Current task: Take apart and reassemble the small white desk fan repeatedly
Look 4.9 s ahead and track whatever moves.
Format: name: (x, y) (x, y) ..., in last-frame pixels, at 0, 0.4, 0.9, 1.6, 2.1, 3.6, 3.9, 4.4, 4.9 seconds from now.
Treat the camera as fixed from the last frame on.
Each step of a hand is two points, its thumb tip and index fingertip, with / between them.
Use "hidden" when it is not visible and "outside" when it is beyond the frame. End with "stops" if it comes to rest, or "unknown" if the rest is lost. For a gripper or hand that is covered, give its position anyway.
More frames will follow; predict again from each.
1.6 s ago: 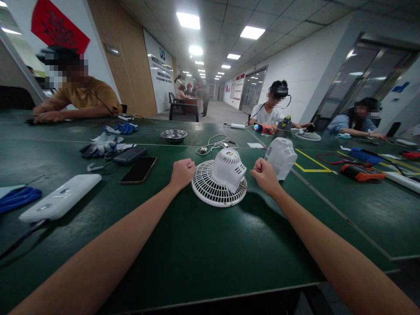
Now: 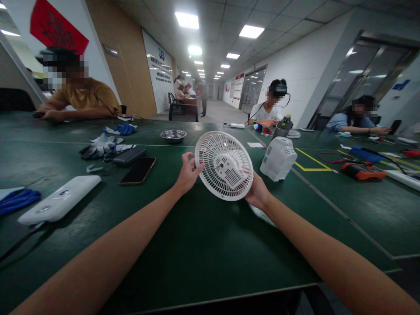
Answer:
white round fan grille with motor: (224, 165) (220, 172) (221, 173) (215, 169) stops
white vented motor cover: (240, 167) (235, 174) (244, 172) (255, 169) (255, 169) (266, 169) (267, 169) (268, 169) (270, 171)
white vented motor cover: (282, 148) (282, 148) (282, 148) (282, 147) (280, 146) (281, 140) (282, 140) (284, 141) (284, 137)
left hand: (204, 164)/(198, 154) (204, 162)/(204, 166) (206, 162)/(204, 167) (200, 162)/(198, 164) stops

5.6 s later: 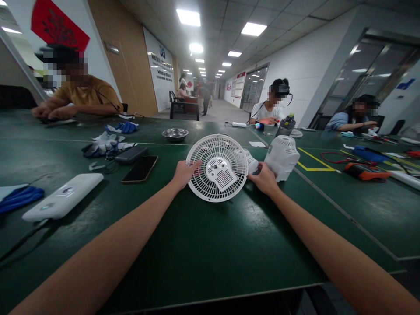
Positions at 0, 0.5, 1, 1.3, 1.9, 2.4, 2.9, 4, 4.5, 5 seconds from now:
white round fan grille with motor: (217, 168) (217, 167) (217, 168) (217, 165) (226, 164) (214, 185) stops
left hand: (202, 161)/(201, 165) (201, 161)/(200, 165) (202, 161)/(201, 165) (200, 158)/(200, 163) (186, 152)/(199, 164) (199, 162)/(208, 165) stops
right hand: (246, 173)/(256, 162) (246, 173)/(254, 162) (236, 171)/(227, 178) (236, 170)/(228, 173) (244, 168)/(250, 156) (232, 189)/(236, 164) (246, 173)/(255, 155) (258, 161)/(249, 163) stops

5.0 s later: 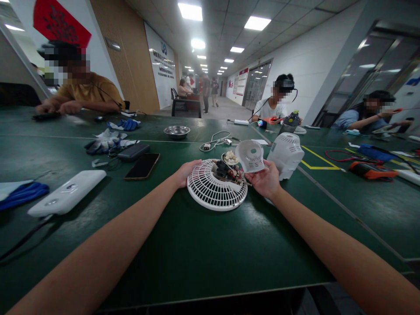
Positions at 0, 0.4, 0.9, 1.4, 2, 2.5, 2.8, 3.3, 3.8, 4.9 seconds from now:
white vented motor cover: (251, 157) (250, 156) (249, 156) (249, 157) (248, 157) (249, 157) (249, 157) (249, 156) (248, 155) (233, 159)
left hand: (203, 162)/(209, 164) (203, 162)/(209, 164) (203, 162)/(208, 163) (203, 162)/(208, 164) (203, 162)/(208, 164) (203, 162)/(208, 164) (203, 162)/(208, 163) (203, 162)/(208, 163) (203, 162)/(208, 163) (215, 155)/(223, 153)
right hand: (262, 160)/(254, 158) (261, 159)/(253, 158) (261, 159)/(253, 160) (261, 159)/(253, 160) (261, 158)/(253, 160) (261, 158)/(254, 159) (261, 159)/(254, 159) (260, 159)/(253, 159) (260, 159)/(253, 159) (239, 175)/(244, 152)

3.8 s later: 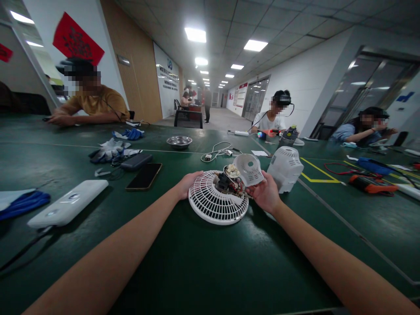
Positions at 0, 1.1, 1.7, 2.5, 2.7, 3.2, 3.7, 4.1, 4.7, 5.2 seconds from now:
white round fan grille with motor: (219, 196) (222, 202) (221, 204) (220, 206) (220, 207) (220, 204) (221, 202) (221, 203) (220, 199) (221, 195)
white vented motor cover: (249, 170) (233, 176) (235, 178) (233, 180) (233, 180) (232, 180) (228, 182) (228, 183) (228, 178) (235, 176)
left hand: (205, 173)/(210, 175) (217, 168)/(224, 166) unknown
right hand: (261, 172)/(254, 172) (240, 188)/(245, 165) (241, 194)/(245, 166) (239, 194)/(239, 174) (238, 195)/(239, 174) (236, 195)/(240, 171) (238, 202)/(238, 168) (238, 203)/(234, 170) (233, 195)/(240, 164) (237, 197)/(244, 167)

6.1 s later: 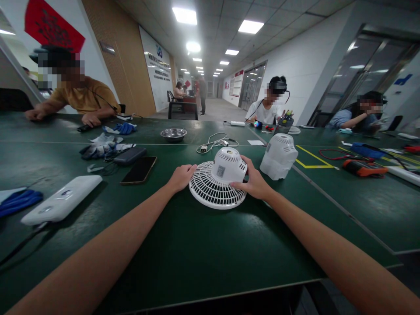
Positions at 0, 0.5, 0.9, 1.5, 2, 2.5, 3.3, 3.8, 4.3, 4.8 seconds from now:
white round fan grille with motor: (217, 185) (219, 163) (213, 166) stops
stack of white motor covers: (278, 157) (278, 157) (278, 157) (278, 157) (278, 157) (278, 154) (258, 148) (275, 147) (280, 152) (284, 152)
white vented motor cover: (230, 166) (235, 173) (232, 175) (245, 162) (250, 167) (252, 171) (252, 171) (265, 164) (271, 167) (275, 167)
white vented motor cover: (282, 145) (282, 145) (282, 145) (282, 145) (282, 145) (280, 144) (259, 135) (282, 132) (287, 138) (290, 138)
left hand: (197, 165)/(196, 175) (195, 158)/(199, 158) (198, 161)/(199, 164) stops
right hand: (233, 184)/(238, 156) (237, 168)/(227, 170) (234, 169)/(225, 174) (237, 167)/(245, 156) (247, 174)/(253, 158) (270, 163)/(290, 152) (252, 160)/(268, 152) (268, 158)/(282, 153) (278, 155)/(297, 146) (284, 151)/(302, 141)

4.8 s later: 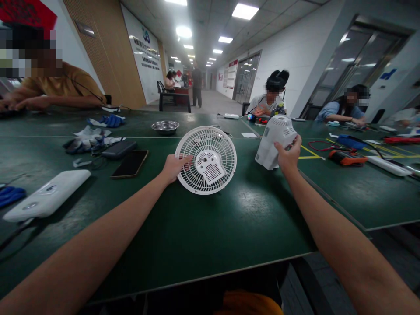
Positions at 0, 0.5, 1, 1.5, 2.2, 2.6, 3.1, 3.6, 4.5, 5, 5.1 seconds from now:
white round fan grille with motor: (206, 160) (206, 159) (206, 160) (206, 160) (207, 161) (207, 161) (207, 161) (207, 161) (204, 159) (204, 167) (204, 169)
white vented motor cover: (282, 129) (281, 130) (279, 129) (282, 126) (238, 153) (234, 152) stops
left hand: (193, 156)/(191, 157) (192, 157)/(191, 157) (193, 157)/(191, 157) (192, 157)/(191, 157) (193, 156)/(192, 157) (193, 156)/(192, 157) (193, 156)/(192, 157) (192, 156)/(191, 157) (191, 152)/(189, 154) (174, 143)/(189, 153) (180, 146)/(190, 156)
right hand: (275, 142)/(293, 132) (276, 141)/(293, 134) (274, 143)/(292, 131) (275, 142)/(296, 129) (233, 162)/(243, 154) (234, 160)/(239, 158) (231, 161)/(236, 169) (225, 160)/(217, 165) (225, 162)/(216, 162) (225, 164)/(237, 141) (223, 167)/(234, 142)

